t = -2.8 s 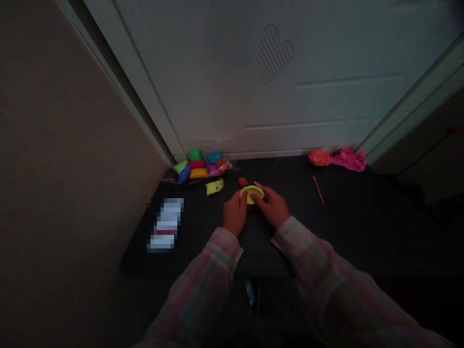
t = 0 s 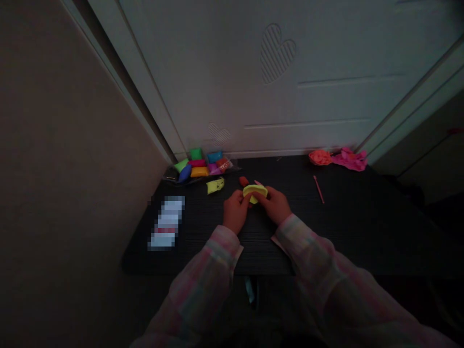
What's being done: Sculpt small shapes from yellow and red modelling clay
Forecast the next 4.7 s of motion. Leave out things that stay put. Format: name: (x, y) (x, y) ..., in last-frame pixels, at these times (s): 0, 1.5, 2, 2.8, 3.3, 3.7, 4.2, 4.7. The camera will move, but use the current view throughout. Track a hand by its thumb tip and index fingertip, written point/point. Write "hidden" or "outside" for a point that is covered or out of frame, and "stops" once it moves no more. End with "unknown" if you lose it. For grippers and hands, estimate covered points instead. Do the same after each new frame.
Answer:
left hand: (251, 194)/(249, 200) (248, 193)/(249, 191) (247, 192)/(249, 189) (251, 194)/(253, 193) (250, 193)/(251, 191) (250, 194)/(249, 190) (251, 196)/(251, 194) (251, 195)/(247, 193)

